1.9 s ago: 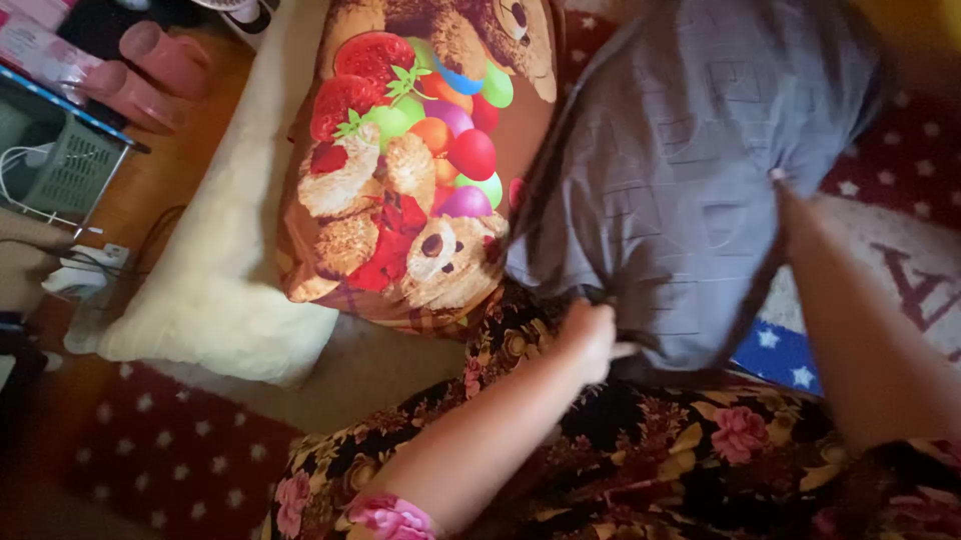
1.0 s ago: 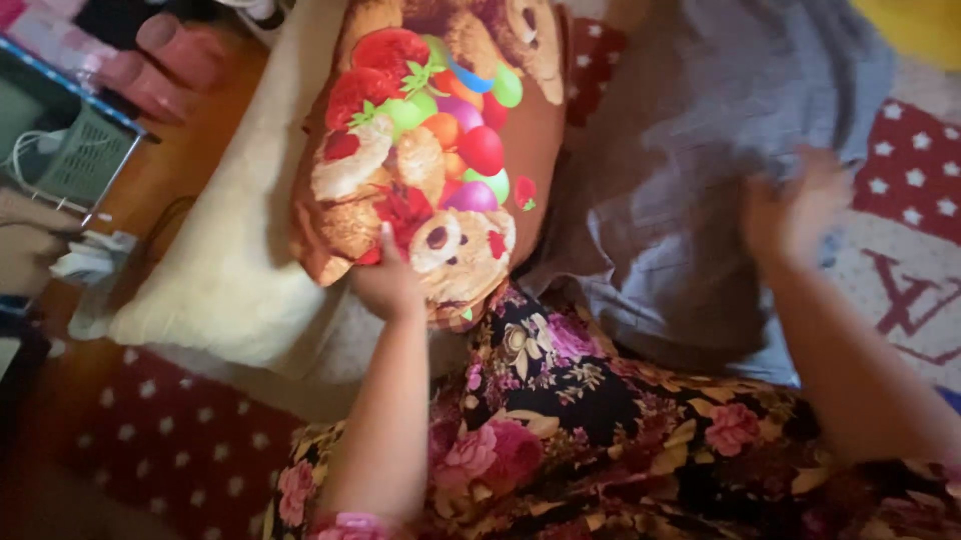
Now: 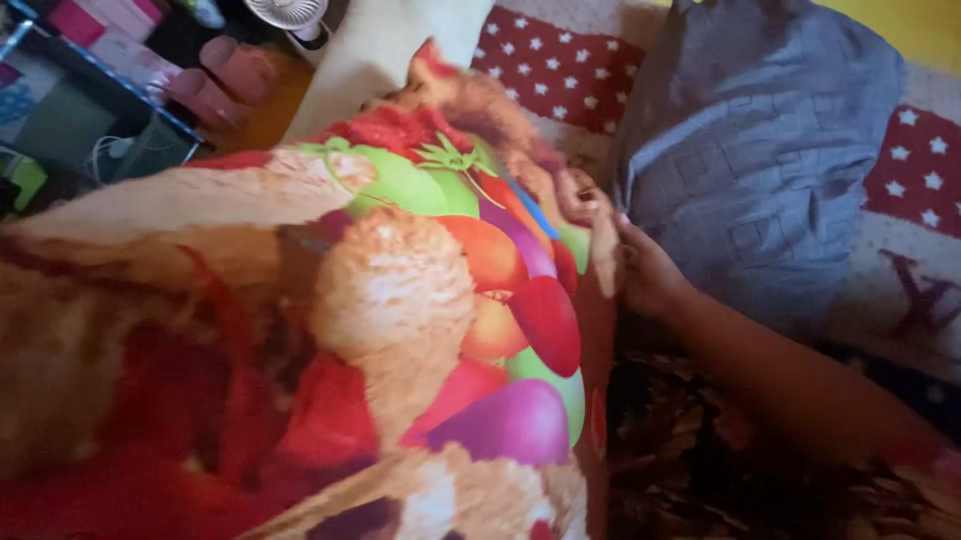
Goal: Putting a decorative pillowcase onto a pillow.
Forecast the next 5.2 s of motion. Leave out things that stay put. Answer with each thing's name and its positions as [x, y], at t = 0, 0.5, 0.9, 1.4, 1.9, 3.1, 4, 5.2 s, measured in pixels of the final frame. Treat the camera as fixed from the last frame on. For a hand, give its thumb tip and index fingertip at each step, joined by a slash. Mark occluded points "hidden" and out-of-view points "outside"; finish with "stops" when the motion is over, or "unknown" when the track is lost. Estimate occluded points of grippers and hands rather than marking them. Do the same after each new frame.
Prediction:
pillow in brown teddy-bear pillowcase: [360, 322] [415, 297] [447, 308] [452, 302] [454, 307] [456, 310] [456, 307] [461, 302]
left hand: [264, 220]/[224, 171] [236, 249]/[227, 228] [525, 324]/[534, 286] [302, 287]/[273, 282] [432, 263]/[408, 228] [534, 286]/[525, 246] [404, 252]/[395, 228] [305, 324]/[253, 317]
right hand: [624, 218]/[590, 235] [648, 330]/[670, 358] [613, 323]/[626, 313] [615, 244]/[640, 217] [621, 252]/[644, 226] [589, 195]/[594, 185] [596, 199]/[603, 187] [587, 321]/[577, 274]

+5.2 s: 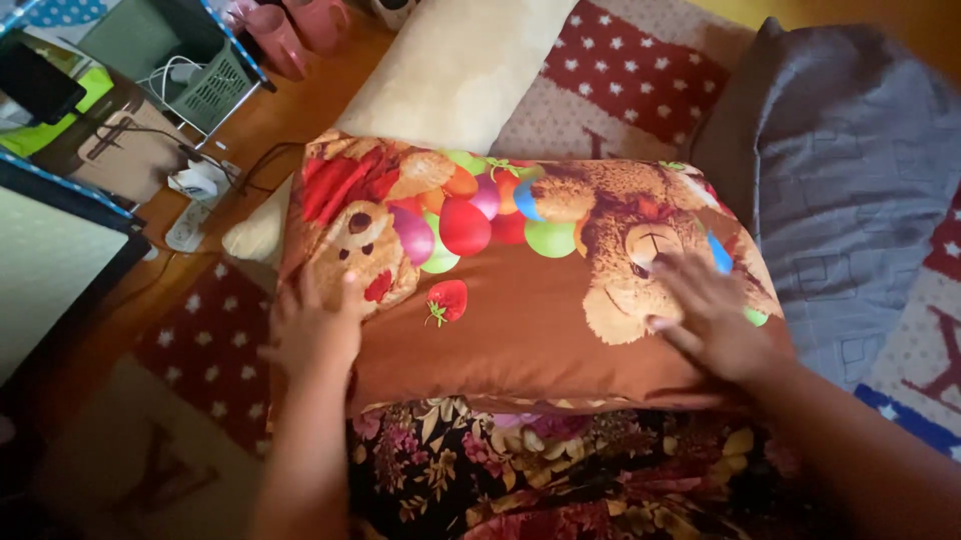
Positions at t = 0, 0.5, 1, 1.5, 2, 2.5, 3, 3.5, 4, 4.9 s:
pillow in brown teddy-bear pillowcase: [514, 278] [537, 296] [525, 331] [524, 234] [511, 245] [527, 273] [528, 279] [525, 276] [532, 277] [524, 272]
left hand: [349, 274]/[295, 255] [269, 317]/[298, 310] [173, 231]/[219, 211] [444, 252]/[404, 214] [402, 172]/[418, 185] [532, 236]/[482, 224] [499, 236]/[491, 240] [483, 234]/[466, 220] [467, 231]/[454, 220] [516, 273]/[496, 232]
right hand: [652, 326]/[651, 272] [798, 307]/[784, 299] outside/[956, 149] [649, 264]/[667, 211] [666, 321]/[672, 316] [599, 339]/[597, 291] [648, 182]/[654, 154] [590, 183]/[598, 163] [617, 194]/[613, 180] [511, 283]/[491, 262]

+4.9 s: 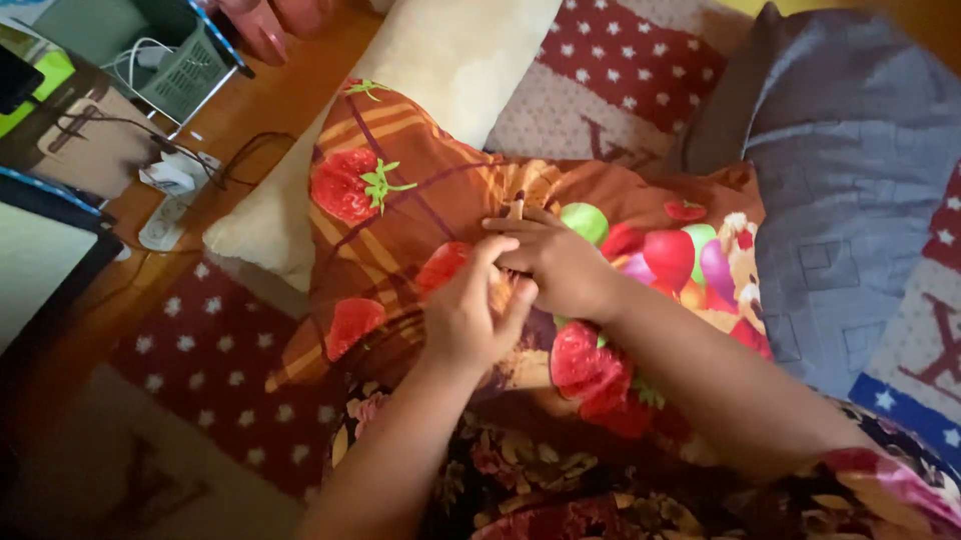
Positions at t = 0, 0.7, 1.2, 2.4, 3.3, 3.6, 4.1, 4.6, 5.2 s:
pillow in brown teddy-bear pillowcase: [526, 278] [540, 281] [543, 282] [535, 284] [538, 285] [541, 287] [542, 294] [538, 285] [534, 276]
left hand: [519, 279]/[497, 238] [457, 247]/[454, 213] [406, 188]/[382, 174] [321, 343]/[299, 318] [458, 324]/[449, 316] [425, 329]/[445, 331] [475, 334]/[461, 332] [466, 323]/[469, 312] [461, 324]/[459, 307]
right hand: [510, 288]/[491, 267] [493, 278]/[488, 262] [478, 295]/[514, 284] [480, 285]/[515, 280] [486, 302]/[474, 274] [482, 372]/[435, 326] [608, 209]/[609, 200] [554, 208]/[543, 179] [485, 263]/[463, 212]

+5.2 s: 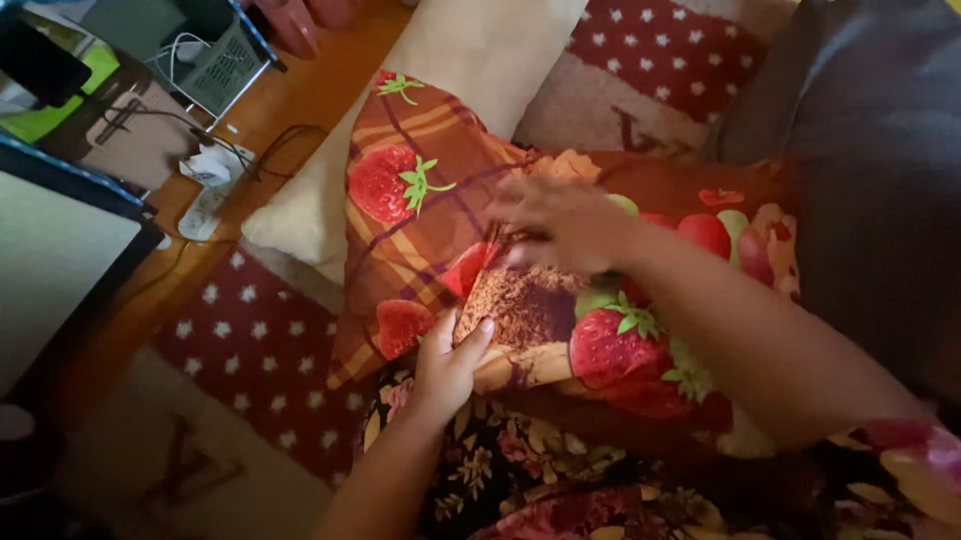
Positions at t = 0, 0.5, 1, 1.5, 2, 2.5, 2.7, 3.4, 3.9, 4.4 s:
left hand: [487, 323]/[484, 305] [480, 325]/[484, 303] [479, 313]/[483, 296] [475, 311]/[478, 296] [474, 307]/[477, 290] [473, 303]/[475, 299] [470, 303]/[478, 306] [396, 231]/[366, 201] [468, 259]/[462, 225] [540, 331]/[496, 262]
right hand: [514, 263]/[493, 211] [556, 393]/[528, 322] [737, 254]/[756, 222] [704, 289]/[704, 239] [617, 418]/[592, 361] [648, 345]/[649, 274] [650, 344]/[646, 277] [655, 355]/[652, 282] stops

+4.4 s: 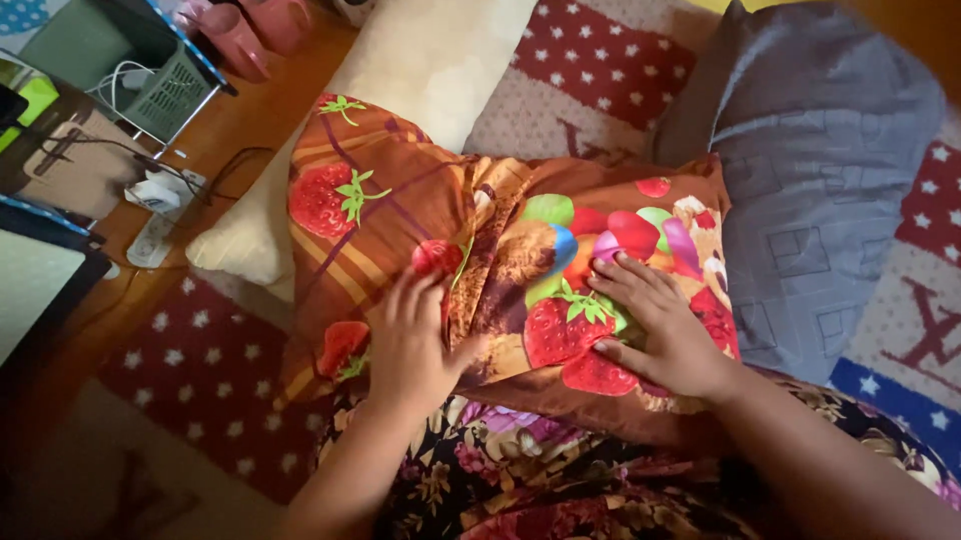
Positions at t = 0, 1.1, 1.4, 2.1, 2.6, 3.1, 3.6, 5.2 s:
pillow in brown teddy-bear pillowcase: [508, 276] [536, 282] [528, 280] [530, 281] [534, 281] [531, 281] [516, 292] [478, 375]
left hand: [489, 336]/[443, 271] [450, 336]/[468, 321] [446, 340]/[465, 327] [450, 344]/[479, 326] [443, 339]/[460, 335] [432, 330]/[468, 320] [425, 336]/[468, 326] [68, 261]/[116, 223]
right hand: [601, 350]/[593, 282] [472, 181]/[478, 167] [388, 251]/[356, 202] [337, 256]/[312, 218] [450, 196]/[449, 164] [640, 199]/[631, 195] [592, 365]/[580, 287] unknown

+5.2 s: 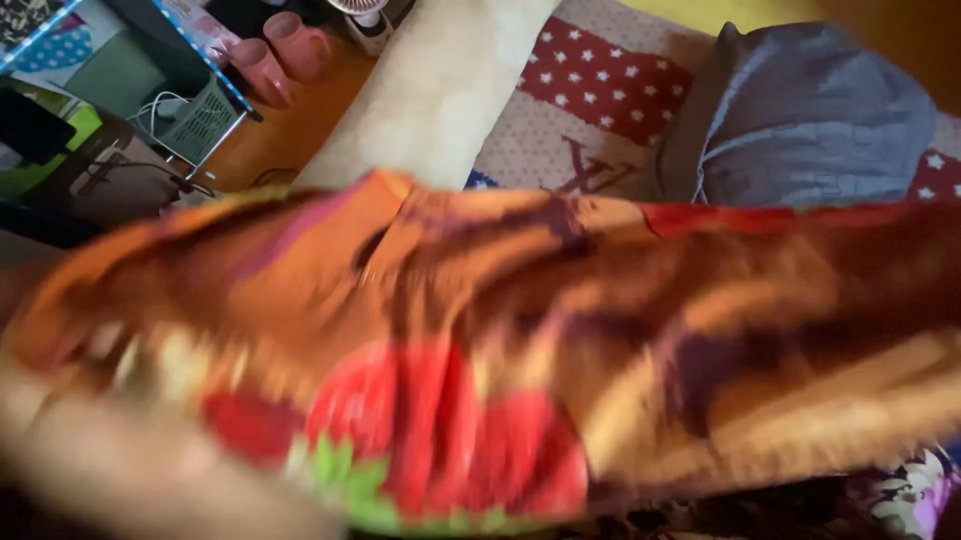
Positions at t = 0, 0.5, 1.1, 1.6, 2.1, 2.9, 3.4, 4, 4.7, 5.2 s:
pillow in brown teddy-bear pillowcase: [495, 353] [506, 232] [517, 222] [535, 231] [527, 258] [526, 263] [547, 260] [541, 258] [538, 259] [549, 254]
left hand: [138, 236]/[179, 204] [87, 235]/[120, 226] [244, 240]/[241, 253] [473, 259]/[447, 234] [514, 284]/[483, 265] [487, 271]/[474, 272] [433, 288]/[414, 282] [489, 334]/[483, 298] [330, 305]/[312, 268] [325, 318]/[299, 299]

